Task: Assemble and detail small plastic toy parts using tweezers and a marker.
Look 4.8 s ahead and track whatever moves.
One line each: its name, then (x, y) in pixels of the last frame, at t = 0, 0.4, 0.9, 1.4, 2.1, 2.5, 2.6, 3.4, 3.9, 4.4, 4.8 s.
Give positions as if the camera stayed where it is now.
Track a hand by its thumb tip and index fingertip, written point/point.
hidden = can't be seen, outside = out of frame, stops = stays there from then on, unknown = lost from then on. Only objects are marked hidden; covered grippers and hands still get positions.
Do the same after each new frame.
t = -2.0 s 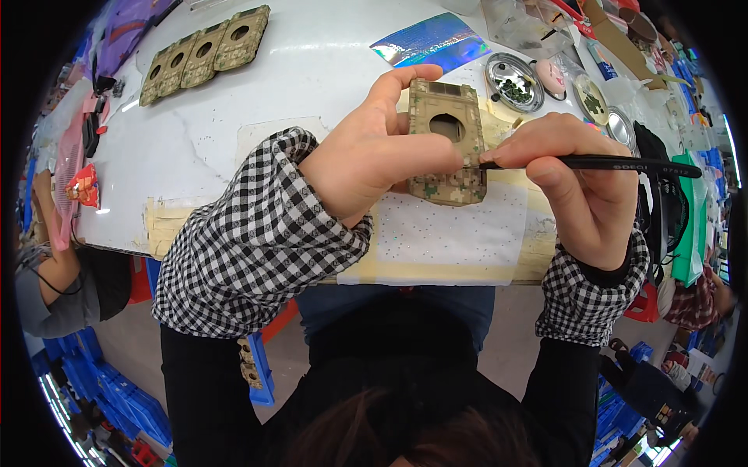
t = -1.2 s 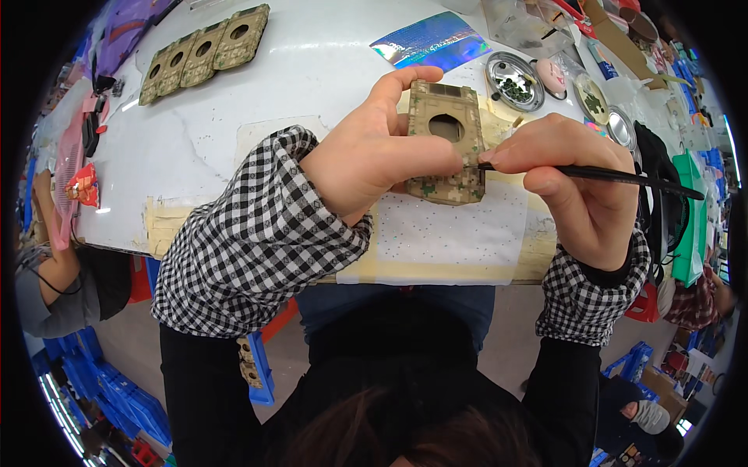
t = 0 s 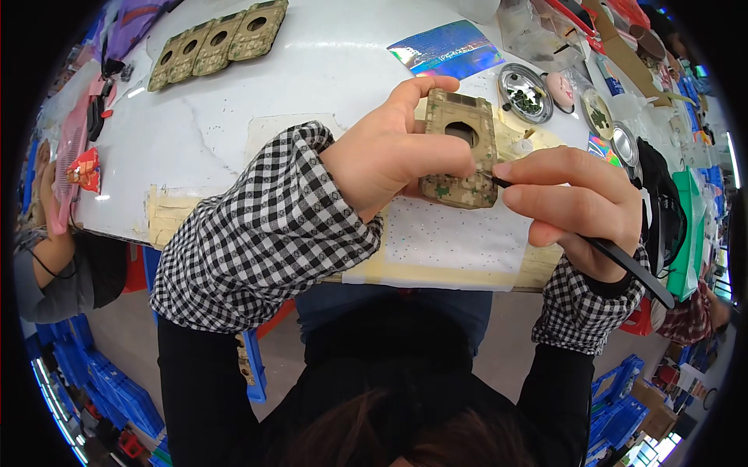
black tweezers: (587, 236) (586, 237) (585, 240) (595, 215) (591, 222) (589, 227) (588, 230) (559, 258) (558, 260) (557, 263) (577, 243)
right hand: (528, 254)/(512, 195) (526, 257)/(514, 195) (524, 258)/(514, 197) (552, 239)/(529, 178) (537, 250)/(525, 183) (537, 258)/(524, 183) (535, 260)/(524, 184) (495, 251)/(510, 202) unknown

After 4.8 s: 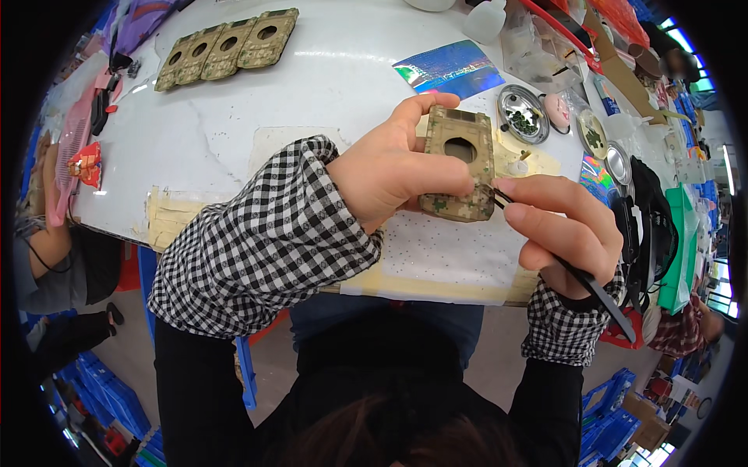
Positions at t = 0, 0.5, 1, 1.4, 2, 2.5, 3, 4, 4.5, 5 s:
black tweezers: (566, 260) (566, 261) (549, 274) (543, 274) (538, 274) (539, 277) (532, 276) stops
right hand: (507, 269)/(511, 209) (512, 271)/(513, 210) (489, 262)/(502, 218) (484, 260)/(501, 217) (483, 257)/(498, 217) (483, 258)/(502, 220) (476, 254)/(495, 221) (477, 255)/(495, 222) unknown

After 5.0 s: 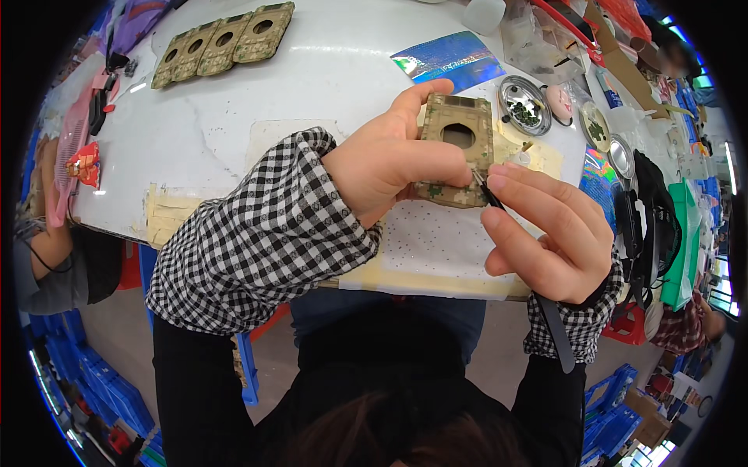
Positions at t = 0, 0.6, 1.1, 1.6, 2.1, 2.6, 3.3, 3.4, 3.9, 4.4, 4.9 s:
black tweezers: (533, 272) (533, 272) (582, 237) (599, 216) (590, 230) (586, 236) (582, 241) stops
right hand: (478, 245)/(496, 214) (478, 247)/(496, 212) (534, 256)/(527, 191) (564, 225)/(539, 191) (533, 240)/(525, 200) (522, 246)/(521, 200) stops

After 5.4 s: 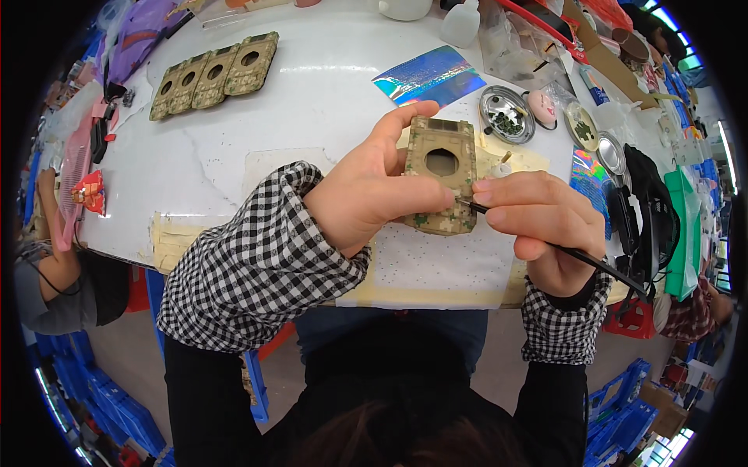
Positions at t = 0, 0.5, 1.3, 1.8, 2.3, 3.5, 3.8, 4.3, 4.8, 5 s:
camouflage toy tank hull: (441, 175) (440, 177) (458, 151) (454, 153) (452, 153) (428, 149) (433, 157) (437, 162) stops
black tweezers: (557, 246) (559, 238) (585, 195) (582, 192) (583, 198) (568, 190) (606, 204) (577, 189) stops
thin glue applicator stick: (506, 158) (506, 158) hidden hidden hidden (528, 152) (560, 163) (528, 159) stops
left hand: (442, 195)/(437, 119) (442, 195)/(436, 121) (418, 112)/(442, 100) (411, 108)/(441, 104) (410, 109)/(437, 105) (392, 108)/(434, 107) (398, 112)/(437, 109) (408, 112)/(434, 109) (410, 112)/(436, 110) unknown
right hand: (495, 261)/(491, 214) (507, 255)/(499, 213) (586, 201)/(537, 167) (562, 182)/(529, 167) (568, 188)/(526, 173) (534, 155)/(546, 148) (566, 163)/(570, 151) (548, 153)/(536, 150) (541, 152)/(535, 150) unknown

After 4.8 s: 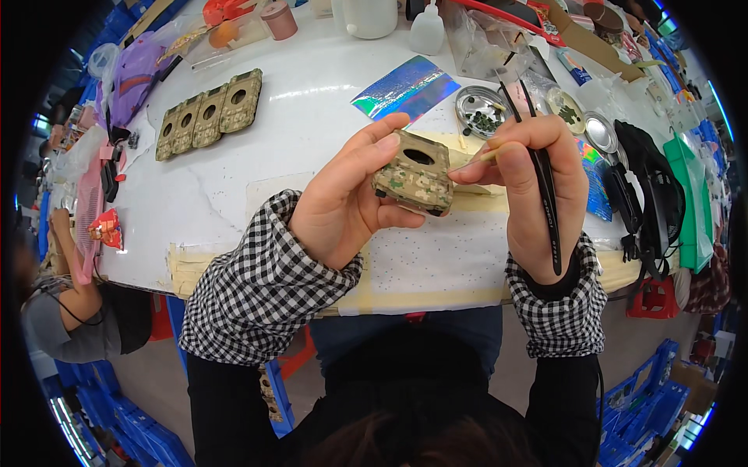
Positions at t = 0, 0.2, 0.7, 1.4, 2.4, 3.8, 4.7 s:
camouflage toy tank hull: (415, 172) (415, 172) (414, 173) (393, 162) (398, 170) (386, 135) (386, 144)
black tweezers: (543, 175) (547, 174) (557, 173) (594, 186) (523, 181) (480, 273) (477, 247)
thin glue applicator stick: (487, 155) (492, 154) (504, 152) (542, 157) (466, 160) (487, 174) (487, 174)

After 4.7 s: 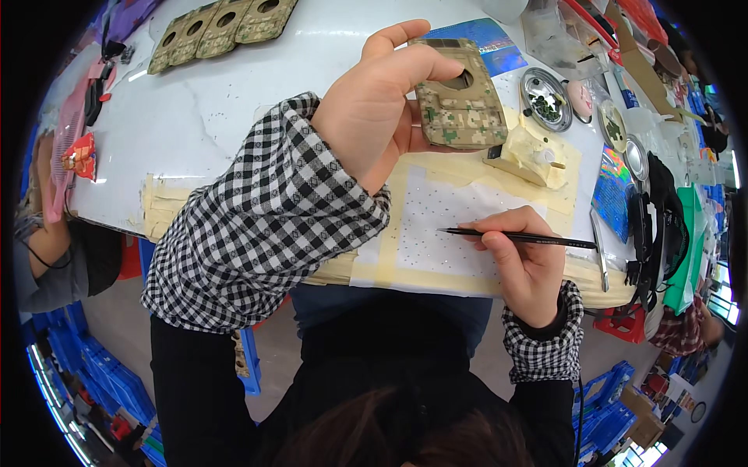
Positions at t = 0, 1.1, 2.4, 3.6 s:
camouflage toy tank hull: (459, 96) (458, 95) (468, 123) (470, 134)
black tweezers: (518, 237) (518, 236) (637, 188) (617, 189)
left hand: (462, 70)/(426, 33) (458, 67)/(429, 38) (474, 132)/(464, 65) (465, 154)/(477, 75)
right hand: (480, 236)/(478, 227) (480, 235)/(477, 228) (615, 180)/(591, 160) (556, 185)/(550, 157)

